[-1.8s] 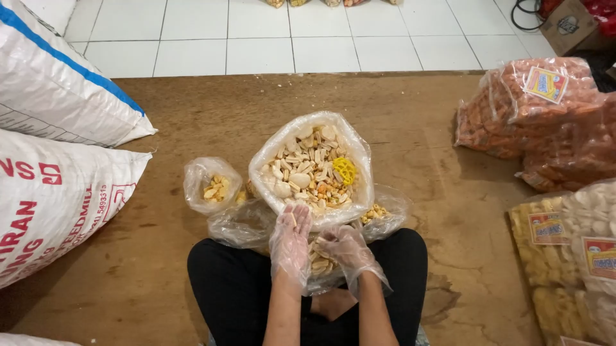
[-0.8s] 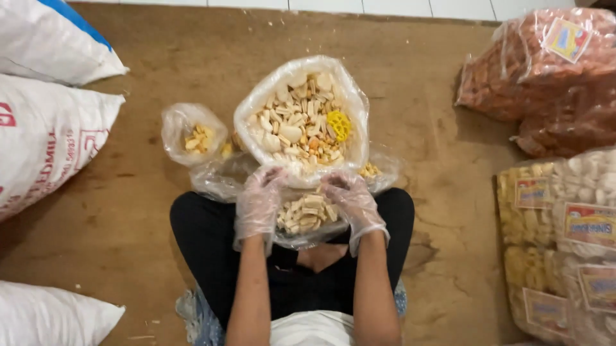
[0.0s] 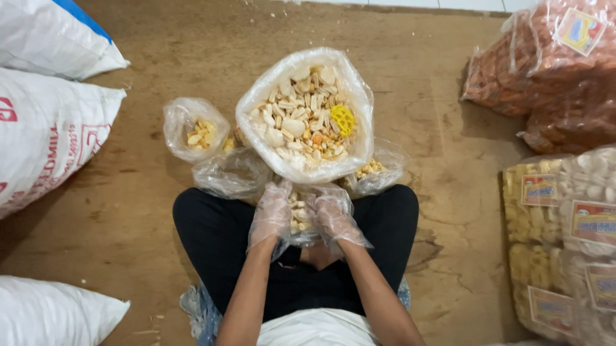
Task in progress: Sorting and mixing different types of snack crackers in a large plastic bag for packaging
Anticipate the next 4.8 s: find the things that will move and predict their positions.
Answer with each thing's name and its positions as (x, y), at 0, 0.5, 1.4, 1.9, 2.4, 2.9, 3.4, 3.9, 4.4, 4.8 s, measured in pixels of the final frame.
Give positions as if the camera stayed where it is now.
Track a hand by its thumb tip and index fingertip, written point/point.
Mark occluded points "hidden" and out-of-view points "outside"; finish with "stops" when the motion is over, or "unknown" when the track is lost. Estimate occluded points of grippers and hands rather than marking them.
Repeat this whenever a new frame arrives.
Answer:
small clear bag of pale stick crackers: (304, 215) (306, 220) (315, 221) stops
left hand: (285, 200)/(293, 184) (290, 204)/(287, 194) (328, 145)/(319, 129) (328, 154)/(303, 120) (325, 155)/(306, 125) (325, 157)/(307, 133) (324, 161)/(307, 134) (325, 165)/(307, 143) (314, 154)/(296, 140) (308, 154)/(310, 147)
right hand: (299, 206)/(305, 200) (292, 206)/(294, 202) (305, 106)/(313, 77) (304, 125)/(307, 115) (328, 140)/(313, 106) (317, 90)/(324, 90) (311, 96)/(316, 93) (304, 111)/(310, 104) (302, 129)/(306, 112) (324, 135)/(319, 114)

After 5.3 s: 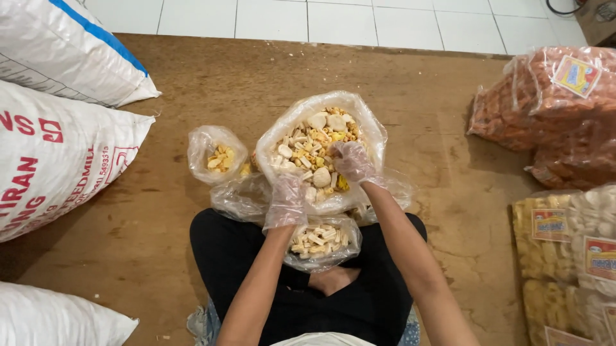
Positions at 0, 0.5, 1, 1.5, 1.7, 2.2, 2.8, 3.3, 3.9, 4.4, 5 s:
left hand: (307, 177)/(297, 174) (315, 166)/(307, 173) (311, 167)/(304, 168) (313, 174)/(309, 175) (317, 173)/(305, 166) (310, 212)/(307, 214) (346, 220)/(346, 215) (352, 220)/(347, 214) (313, 221)/(313, 214) (339, 201)/(317, 193) (318, 190)/(317, 193)
right hand: (342, 150)/(336, 150) (330, 179)/(324, 171) (331, 182)/(327, 177) (334, 174)/(330, 172) (341, 164)/(337, 158) (353, 205)/(351, 196) (402, 203)/(403, 195) (385, 209)/(383, 194) (377, 210)/(381, 199) (369, 194)/(378, 183) (336, 168)/(329, 159)

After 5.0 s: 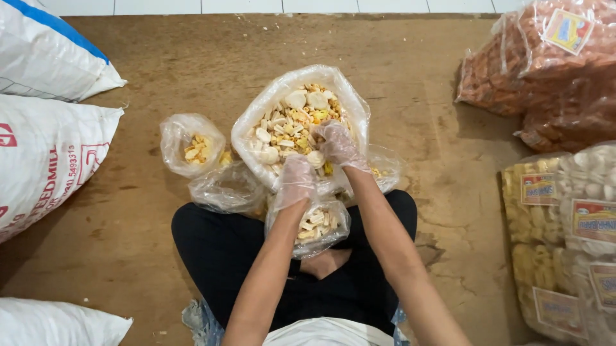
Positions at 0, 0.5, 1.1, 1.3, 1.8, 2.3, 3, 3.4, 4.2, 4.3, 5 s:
left hand: (305, 168)/(304, 171) (303, 167)/(303, 173) (300, 162)/(300, 169) (306, 162)/(305, 168) (304, 153)/(299, 162) (312, 167)/(304, 155) (303, 175)/(295, 167) (311, 178)/(304, 168) (320, 183)/(314, 175) (318, 182)/(308, 170) (318, 183)/(310, 179)
right hand: (321, 144)/(313, 135) (321, 141)/(320, 134) (381, 169)/(385, 165) (386, 164)/(388, 159) (377, 162)/(381, 156) (335, 165)/(334, 159) (377, 162)/(373, 163) (376, 164)/(374, 157) (372, 163)/(372, 162) (384, 164)/(382, 165) (327, 134)/(331, 128)

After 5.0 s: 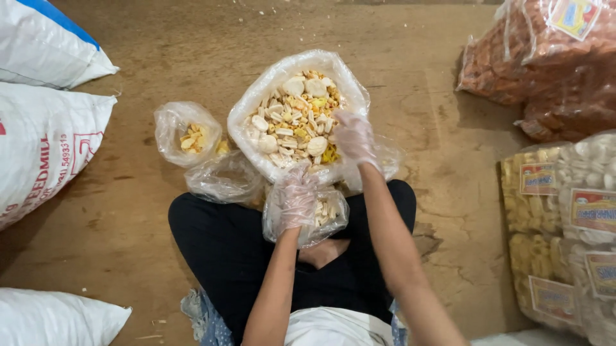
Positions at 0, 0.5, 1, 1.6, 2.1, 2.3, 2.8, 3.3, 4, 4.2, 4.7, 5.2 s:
handful of small yellow snack pieces: hidden hidden (301, 150) (297, 161) (297, 161) (297, 162) (297, 162) (298, 163) (297, 165) (297, 164) (295, 167) (295, 171)
left hand: (316, 174)/(308, 170) (313, 176)/(305, 167) (292, 142)/(306, 138) (298, 152)/(300, 146) (297, 152)/(299, 147) (297, 153)/(299, 147) (297, 154)/(298, 147) (298, 154)/(299, 147) (298, 155)/(299, 149) (297, 156)/(299, 150) (289, 151)/(295, 147) (288, 157)/(293, 151)
right hand: (325, 124)/(329, 118) (324, 122)/(327, 120) (301, 144)/(294, 136) (296, 127)/(300, 120) (300, 128)/(306, 125) (297, 132)/(303, 130) (301, 128)/(300, 133) (285, 139)/(300, 134) (290, 135)/(292, 138) (306, 134)/(297, 135) (296, 162)/(293, 160) (295, 170)/(286, 159)

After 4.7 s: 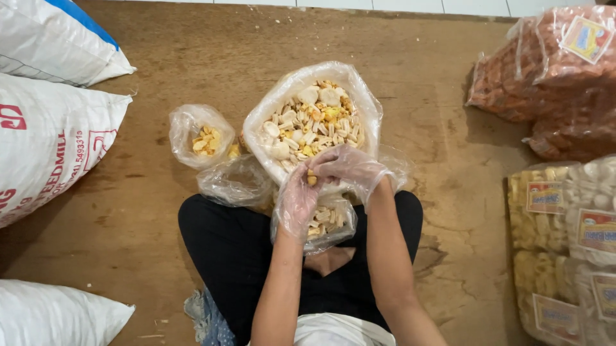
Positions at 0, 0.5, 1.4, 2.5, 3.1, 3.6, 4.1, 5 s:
handful of small yellow snack pieces: (311, 178) (310, 181) (307, 182) (309, 184) (316, 195) (316, 187) (308, 181) (317, 177)
left hand: (306, 161)/(311, 158) (304, 167)/(309, 162) (299, 173)/(309, 163) (309, 177)/(311, 165) (318, 180)/(315, 168) (319, 180)/(317, 166) (307, 179)/(308, 164) (316, 179)/(315, 165)
right hand: (315, 174)/(311, 171) (313, 181)/(304, 170) (392, 171)/(395, 163) (393, 174)/(400, 167) (324, 188)/(316, 176) (331, 177)/(333, 168) (393, 169)/(402, 163) (334, 186)/(333, 175)

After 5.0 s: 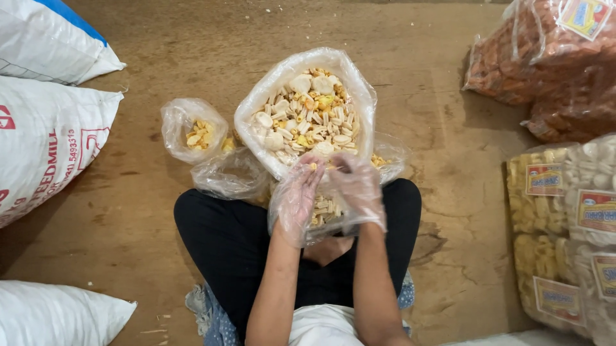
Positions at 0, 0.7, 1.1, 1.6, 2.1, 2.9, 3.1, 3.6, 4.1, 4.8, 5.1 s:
left hand: (311, 169)/(310, 155) (315, 171)/(310, 163) (301, 164)/(310, 157) (312, 173)/(312, 156) (313, 168)/(312, 160) (294, 166)/(299, 157) (293, 167)/(300, 157) (304, 154)/(300, 148) (304, 166)/(299, 159) stops
right hand: (329, 175)/(327, 164) (328, 182)/(324, 159) (353, 162)/(356, 152) (357, 160)/(363, 148) (345, 167)/(345, 156) (293, 146)/(286, 135) (294, 149)/(286, 139) (301, 181)/(294, 170) (297, 137)/(296, 126) (298, 137)/(298, 136) (297, 135)/(298, 141)

